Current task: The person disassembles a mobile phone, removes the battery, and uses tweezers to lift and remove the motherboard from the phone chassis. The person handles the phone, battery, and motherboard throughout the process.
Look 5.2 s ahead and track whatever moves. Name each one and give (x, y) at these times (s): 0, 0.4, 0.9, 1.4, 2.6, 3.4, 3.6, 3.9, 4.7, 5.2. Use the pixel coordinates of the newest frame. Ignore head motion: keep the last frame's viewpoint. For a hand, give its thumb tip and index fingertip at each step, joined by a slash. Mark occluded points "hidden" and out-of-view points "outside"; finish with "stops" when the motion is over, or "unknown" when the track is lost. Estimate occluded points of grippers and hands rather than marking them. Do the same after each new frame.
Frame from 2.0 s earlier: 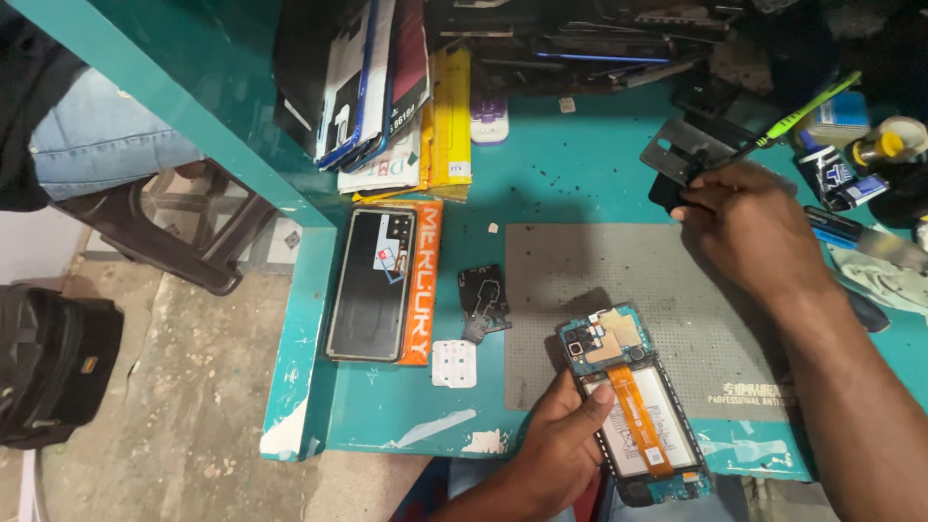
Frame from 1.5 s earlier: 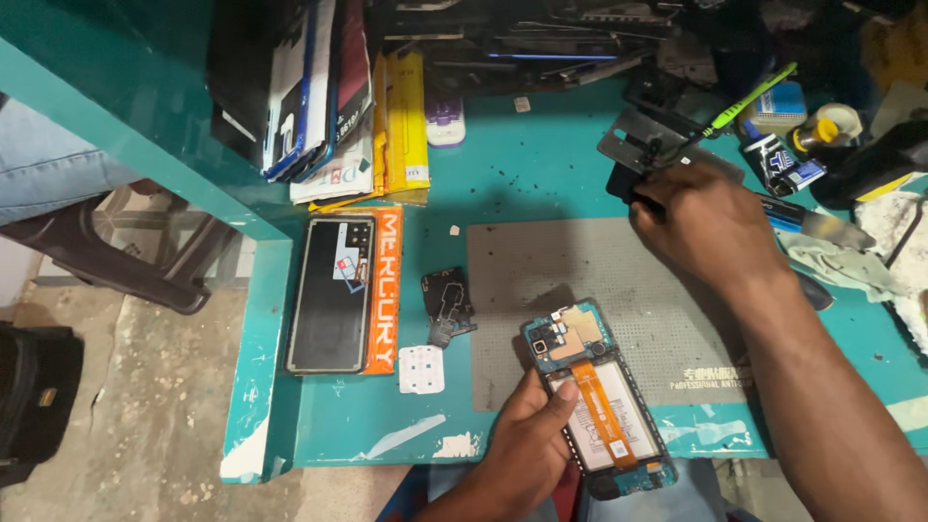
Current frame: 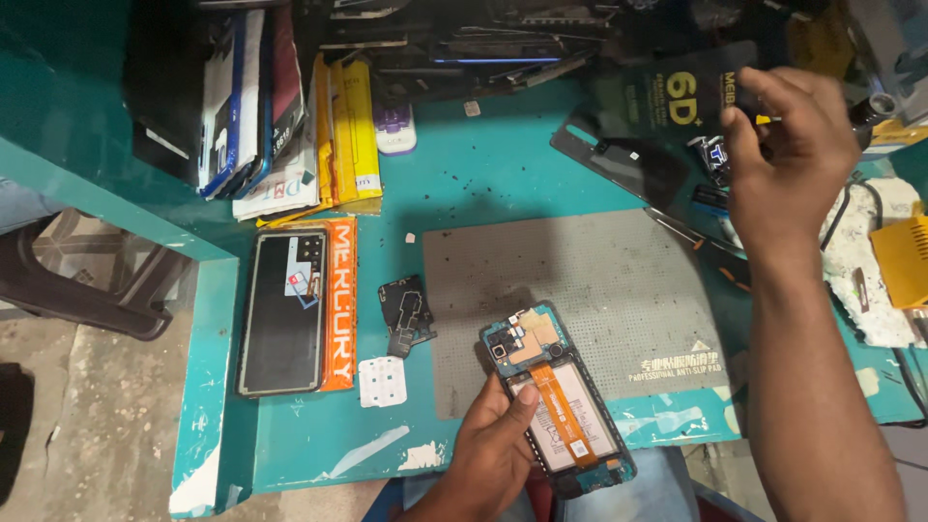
opened phone chassis with orange flex cable: (557, 400) (557, 397) (554, 397) (557, 399) (553, 396) (546, 391) (541, 385) (539, 382) (549, 378) (545, 377)
black 6D screen protector card: (674, 96) (666, 137) (679, 244) (620, 281) (719, 184) (796, 132) (777, 131) (731, 195) (748, 223) (660, 438)
white phone battery: (564, 415) (566, 413) (563, 413) (564, 415) (562, 411) (556, 404) (552, 395) stops
left hand: (529, 388)/(546, 350) (530, 386)/(546, 350) (526, 385)/(545, 350) (528, 386)/(547, 351) (527, 385)/(547, 350) (518, 379)/(534, 346) (527, 385)/(523, 342) (544, 400)/(531, 353) (589, 441)/(549, 349) (593, 448)/(543, 354)
right hand: (729, 115)/(742, 81) (746, 104)/(770, 69) (685, 160)/(680, 134) (651, 188)/(646, 178) (733, 164)/(754, 139) (838, 166)/(777, 111) (836, 186)/(741, 122) (726, 181)/(704, 132) (766, 192)/(760, 139) (653, 403)/(652, 369)

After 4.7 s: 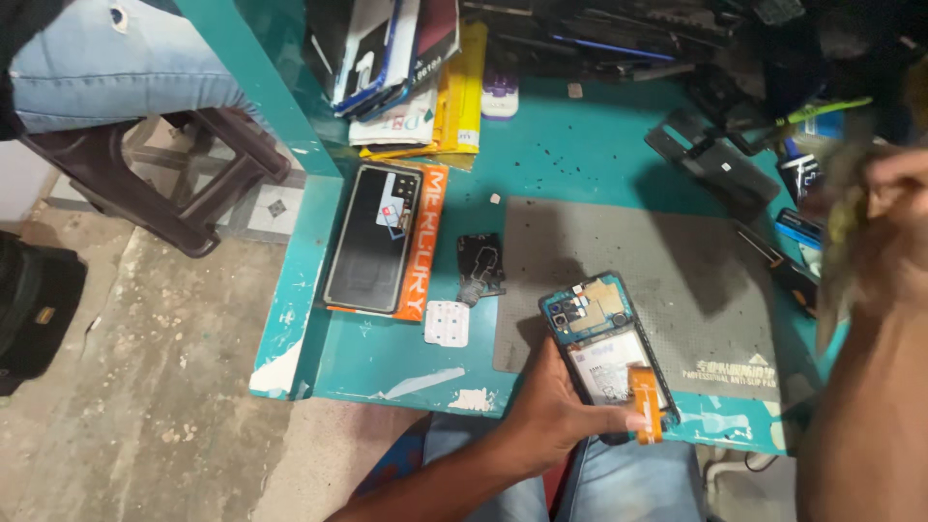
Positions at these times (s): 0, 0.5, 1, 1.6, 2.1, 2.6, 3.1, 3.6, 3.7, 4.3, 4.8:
opened phone chassis with orange flex cable: (606, 357) (601, 355) (603, 355) (610, 355) (612, 356) (613, 366) (596, 375) (590, 377) (588, 375) (584, 378) (578, 370)
black 6D screen protector card: (838, 246) (716, 430) (697, 421) (701, 423) (697, 423) (719, 438) (722, 460) (699, 470) (693, 468) (692, 479) (678, 452)
white phone battery: (615, 370) (611, 372) (614, 374) (619, 375) (620, 375) (617, 386) (595, 393) (590, 395) (590, 394) (583, 397) (581, 392)
left hand: (639, 421)/(608, 331) (642, 429)/(601, 335) (640, 425)/(605, 333) (613, 387)/(612, 337) (612, 385)/(615, 342) (614, 382)/(620, 344) (564, 366)/(616, 334) (532, 333)/(624, 339) (534, 332)/(624, 339) (532, 325)/(623, 344) (519, 325)/(613, 323)
right hand: (867, 217)/(871, 165) (714, 396)/(721, 363) (705, 402)/(704, 369) (707, 397)/(712, 360) (699, 394)/(707, 359) (683, 389)/(690, 354) (637, 379)/(648, 368) (630, 390)/(647, 386) (630, 388)/(647, 386) (616, 386)/(638, 372) (630, 386)/(641, 392)

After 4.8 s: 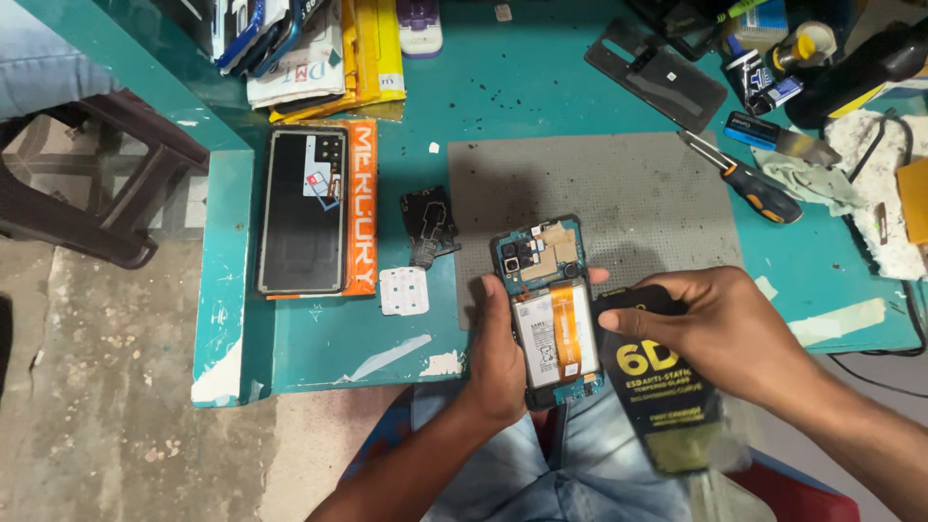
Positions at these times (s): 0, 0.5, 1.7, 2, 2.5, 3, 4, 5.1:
opened phone chassis with orange flex cable: (550, 313) (554, 315) (543, 310) (551, 309) (545, 309) (558, 319) (594, 323) (554, 342)
black 6D screen protector card: (660, 377) (682, 377) (657, 370) (664, 365) (711, 336) (740, 304) hidden (891, 326)
white phone battery: (555, 335) (560, 334) (558, 337) (559, 326) (626, 281) (676, 235) hidden (880, 220)
left hand: (482, 277)/(579, 259) (486, 275)/(583, 268) (495, 270)/(576, 275) (499, 272)/(562, 268) (488, 268)/(567, 260) (496, 278)/(594, 271) (534, 296)/(610, 281) (495, 293)/(602, 323)
right hand: (605, 320)/(617, 325) (607, 323)/(605, 312) (596, 319)/(584, 311) (600, 296)/(587, 304) (670, 285)/(668, 261) (708, 251)/(728, 230) (794, 242)/(790, 222) (671, 315)/(650, 235)

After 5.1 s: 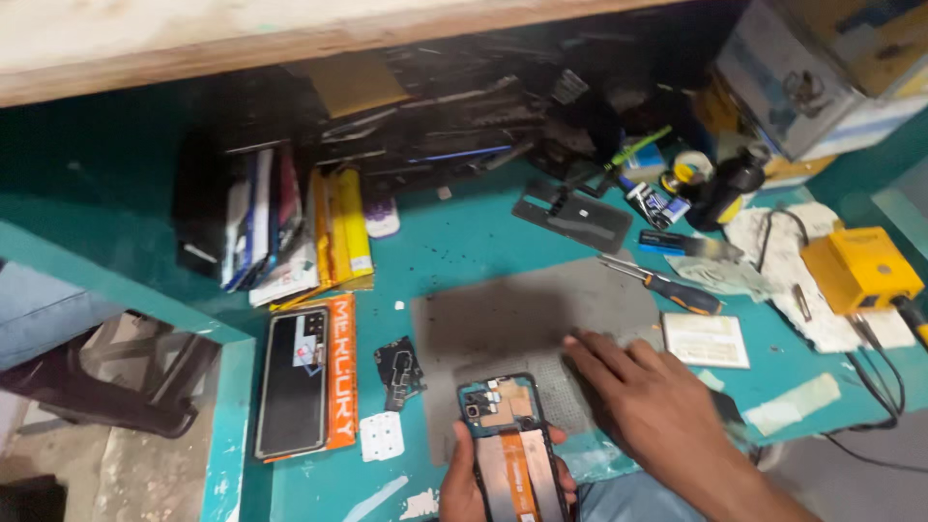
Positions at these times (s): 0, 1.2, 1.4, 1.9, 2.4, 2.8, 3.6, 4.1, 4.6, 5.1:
opened phone chassis with orange flex cable: (512, 458) (504, 446) (503, 445) (512, 487) (504, 451) (505, 444) (530, 427) (519, 426) stops
black 6D screen protector card: (722, 413) (620, 345) stops
left hand: (451, 419)/(555, 432) (440, 403)/(549, 415) (441, 410)/(550, 421) (446, 418)/(557, 433) (436, 411)/(547, 418) (445, 408)/(550, 410) (478, 398)/(551, 381) (463, 398)/(536, 375) (457, 401)/(532, 377) (466, 400)/(543, 398)
right hand: (614, 414)/(575, 345) (595, 480)/(598, 408) outside/(579, 483) outside/(588, 468) outside/(579, 483) outside/(572, 479) (565, 507)/(559, 456) (573, 521)/(562, 505) outside/(558, 500) outside/(566, 496)

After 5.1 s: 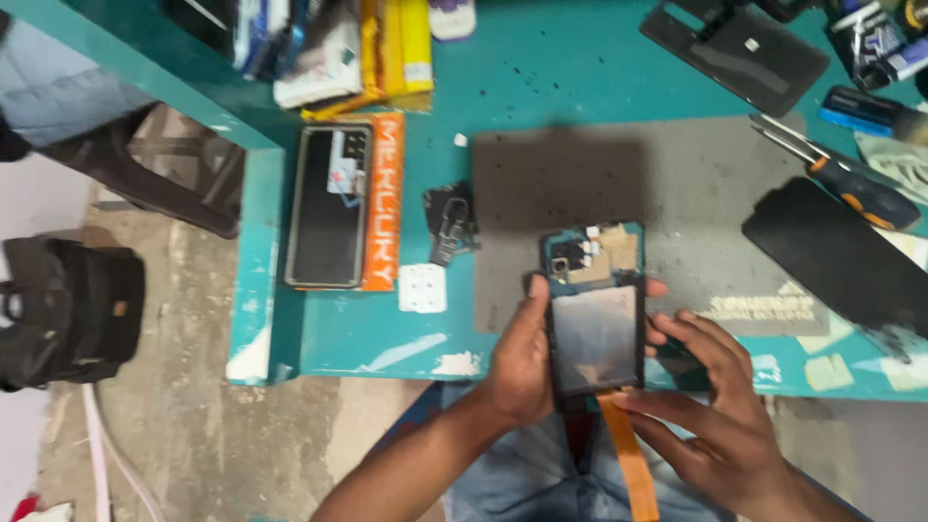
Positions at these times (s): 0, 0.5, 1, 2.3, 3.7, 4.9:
opened phone chassis with orange flex cable: (594, 316) (622, 295) (619, 300) (573, 332) (583, 326) (583, 331)
black 6D screen protector card: (844, 261) (844, 261) (844, 261) outside outside outside
white phone battery: (909, 246) (909, 246) (909, 246) (909, 246) (909, 246) (864, 279)
left hand: (538, 274)/(637, 291) (547, 266)/(644, 265) (562, 268)/(647, 248) (495, 282)/(602, 266) (512, 270)/(637, 297) (512, 270)/(629, 290)
right hand: (633, 429)/(632, 400) (667, 339)/(679, 298) (653, 298)/(658, 266) (849, 323)/outside (879, 307)/outside (875, 264)/(887, 252)

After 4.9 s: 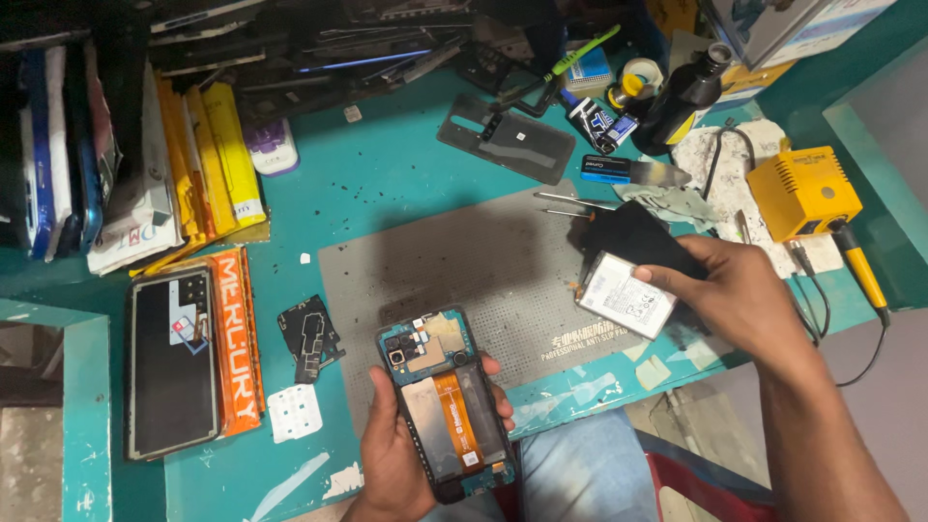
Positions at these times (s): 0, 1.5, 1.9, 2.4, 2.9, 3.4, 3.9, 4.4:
opened phone chassis with orange flex cable: (447, 403) (453, 404) (456, 403) (455, 402) (454, 402) (455, 405) (447, 396) (466, 401)
black 6D screen protector card: (645, 246) (577, 297) stops
white phone battery: (626, 296) (569, 330) stops
metal tweezers: (574, 200) (574, 200) (582, 193) (561, 155) (655, 152) (638, 127) (657, 297) (620, 346)
left hand: (368, 366)/(476, 353) (379, 361)/(497, 363) (385, 356)/(480, 335) (383, 358)/(478, 335) (382, 360)/(479, 339) (379, 356)/(488, 350) (368, 361)/(463, 327) (447, 381)/(498, 363)
right hand: (646, 278)/(653, 265) (583, 209)/(585, 195) (593, 197)/(596, 192) (600, 179)/(603, 167) (686, 136)/(662, 138) (648, 143)/(649, 126) (669, 301)/(670, 289) (593, 363)/(610, 347)

